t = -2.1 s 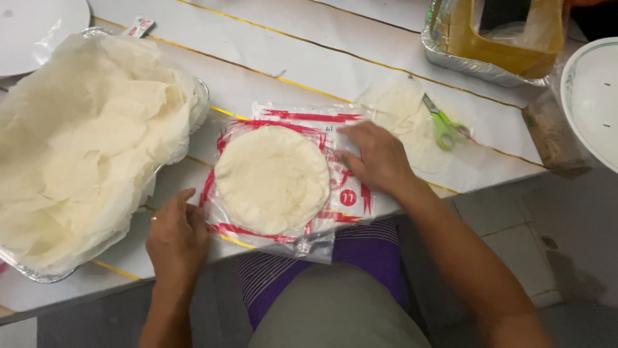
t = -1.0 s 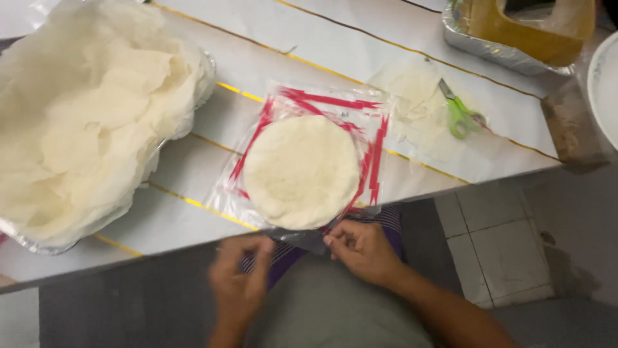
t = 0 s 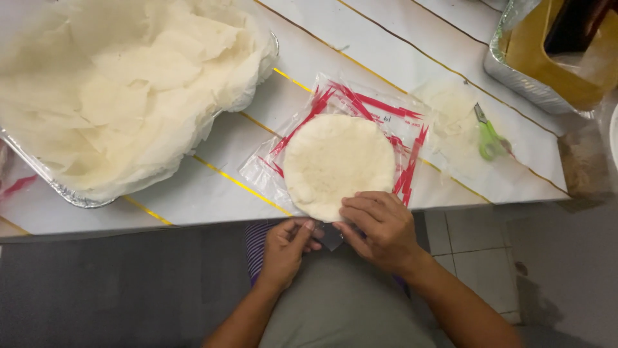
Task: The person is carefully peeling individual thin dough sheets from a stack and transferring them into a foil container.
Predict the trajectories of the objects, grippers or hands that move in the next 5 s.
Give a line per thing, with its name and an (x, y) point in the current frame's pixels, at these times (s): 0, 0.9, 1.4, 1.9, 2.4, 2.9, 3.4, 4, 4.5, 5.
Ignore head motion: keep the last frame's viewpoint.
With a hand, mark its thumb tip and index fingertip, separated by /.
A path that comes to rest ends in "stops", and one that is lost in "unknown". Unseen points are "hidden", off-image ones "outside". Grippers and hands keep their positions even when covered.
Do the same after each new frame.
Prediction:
left hand: (311, 222)/(318, 225) (316, 218)/(321, 230) (316, 218)/(321, 228) (317, 221)/(322, 229) (319, 221)/(318, 225) (320, 218)/(321, 225) (319, 219)/(320, 225) (324, 243)/(324, 245) (331, 219)/(326, 202) (331, 207)/(330, 205)
right hand: (334, 220)/(344, 214) (337, 222)/(344, 213) (336, 225)/(341, 205) (337, 229)/(343, 218) (342, 228)/(348, 211) (343, 221)/(345, 208) (343, 220)/(345, 213) (349, 204)/(351, 201) (368, 202)/(366, 197) (372, 194)/(371, 193)

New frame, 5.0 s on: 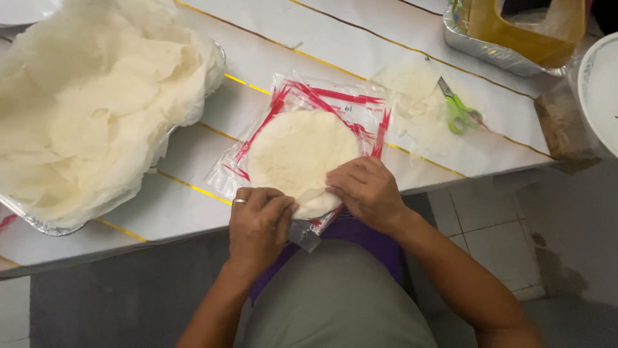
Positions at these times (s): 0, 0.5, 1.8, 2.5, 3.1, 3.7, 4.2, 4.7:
stack of round dough sheets: (304, 163) (304, 163) (304, 163) (304, 163) (296, 165) stops
thin translucent dough sheet: (304, 159) (305, 158) (302, 154) (298, 153) (297, 156) (291, 153) (287, 154) (284, 157)
left hand: (291, 203)/(290, 201) (295, 200)/(294, 201) (296, 192)/(293, 194) (297, 187)/(292, 192) (291, 199)/(290, 185) (290, 187)/(289, 184) (274, 181)/(278, 178) (280, 202)/(273, 185)
right hand: (327, 185)/(329, 183) (326, 181)/(327, 179) (342, 178)/(341, 169) (332, 170)/(337, 167) (349, 179)/(353, 147) (318, 174)/(321, 172) (310, 172)/(314, 167) (291, 181)/(294, 178)

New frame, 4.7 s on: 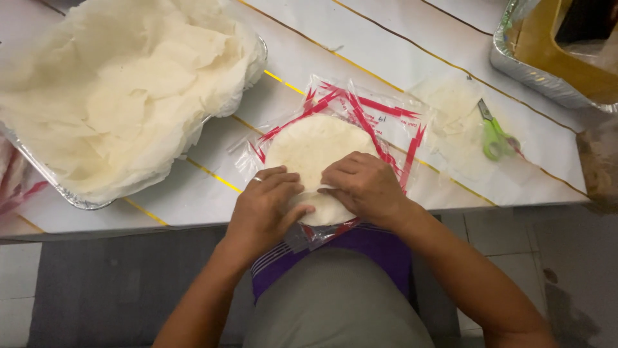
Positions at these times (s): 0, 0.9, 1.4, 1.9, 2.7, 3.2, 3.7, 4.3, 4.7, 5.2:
thin translucent dough sheet: (318, 160) (318, 157) (318, 152) (317, 153) (316, 155) (328, 152) (328, 152) (321, 155) (340, 155) (351, 157)
left hand: (308, 205)/(303, 187) (293, 178)/(291, 176) (294, 163)/(295, 161) (297, 160)/(299, 153) (312, 179)/(305, 141) (309, 169)/(312, 162) (310, 160)/(305, 160) (304, 157)/(303, 147) (331, 163)/(334, 149) (335, 159)/(333, 157)
right hand: (322, 186)/(324, 182) (326, 173)/(327, 171) (329, 165)/(332, 163) (329, 159)/(331, 162) (327, 166)/(327, 161) (352, 172)/(351, 166) (350, 161)/(352, 159) (349, 152)/(353, 154) (348, 171)/(350, 146) (369, 187)/(382, 140)

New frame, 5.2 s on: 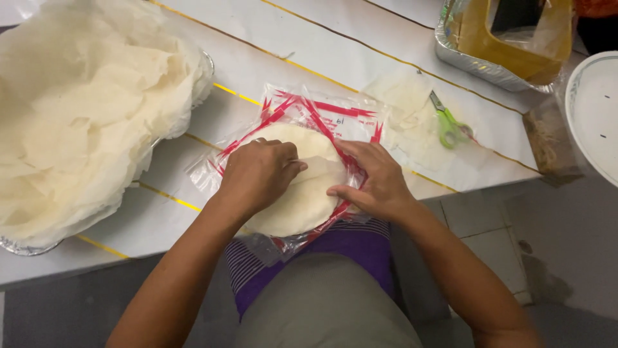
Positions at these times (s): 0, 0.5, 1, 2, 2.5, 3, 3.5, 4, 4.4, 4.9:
thin translucent dough sheet: (309, 162) (306, 160) (305, 157) (295, 151) (312, 154) (306, 149) (302, 147) (297, 148) (301, 147) (287, 161)
left hand: (293, 166)/(292, 165) (289, 162)/(290, 161) (286, 158)/(284, 160) (278, 146)/(273, 150) (303, 152)/(297, 149) (293, 147)/(289, 148) (288, 140)/(281, 148) (285, 138)/(280, 144) (288, 147)/(281, 149) (275, 184)/(265, 162)
right hand: (330, 191)/(337, 143) (325, 176)/(331, 140) (321, 167)/(323, 148) (316, 150)/(317, 145) (309, 195)/(311, 179) (310, 197)/(315, 181) (311, 198)/(314, 182) (316, 191)/(318, 170) (317, 206)/(321, 177) (317, 220)/(325, 192)

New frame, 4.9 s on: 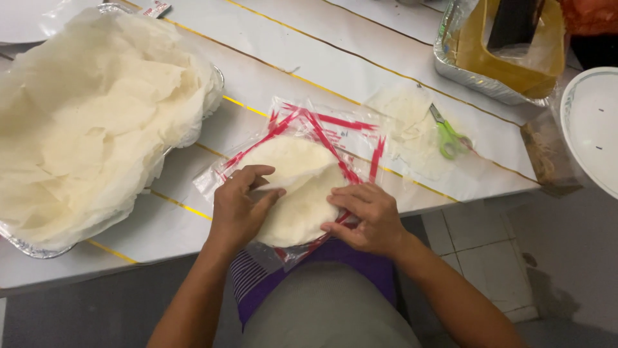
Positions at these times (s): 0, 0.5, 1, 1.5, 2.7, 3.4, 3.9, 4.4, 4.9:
thin translucent dough sheet: (292, 171) (292, 178) (286, 175) (284, 175) (297, 167) (291, 166) (288, 164) (286, 164) (281, 165)
clear plastic bag with red print: (322, 165) (325, 178) stops
left hand: (280, 193)/(271, 171) (269, 184)/(273, 171) (264, 180)/(268, 171) (262, 171)/(264, 168) (282, 165)/(282, 155) (277, 147)/(276, 151) (273, 139)/(270, 148) (269, 144)/(268, 152) (267, 144)/(266, 152)
right hand: (321, 228)/(329, 201) (333, 211)/(347, 193) (312, 185)/(312, 180) (312, 175)/(309, 172) (315, 165)/(314, 152) (316, 164)/(314, 162) (312, 155)/(312, 153) (306, 168)/(304, 159) (298, 159)/(297, 156)

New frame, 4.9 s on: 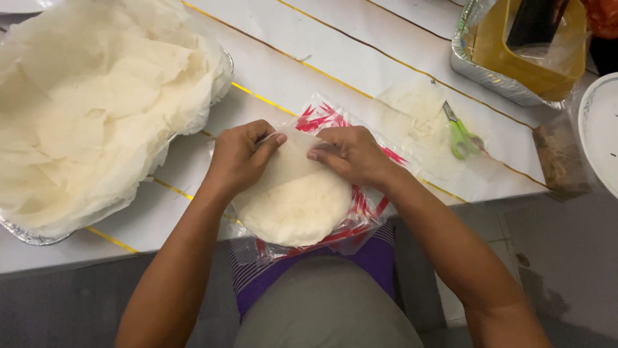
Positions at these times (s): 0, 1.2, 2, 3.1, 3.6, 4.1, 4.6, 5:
thin translucent dough sheet: (293, 159) (284, 158) (280, 156) (291, 154) (289, 151) (283, 150) (277, 157) (265, 165)
left hand: (280, 136)/(277, 144) (269, 155)/(265, 149) (255, 131)/(255, 141) (276, 132)/(273, 137) (268, 127)/(269, 139) (261, 124)/(262, 136) (258, 153)/(252, 147) (248, 162)/(247, 157)
right hand: (311, 153)/(310, 150) (307, 152)/(305, 145) (306, 138)/(302, 137) (320, 151)/(320, 147) (319, 142)/(321, 143) (313, 138)/(317, 138) (304, 147)/(309, 141) (284, 146)/(276, 141)

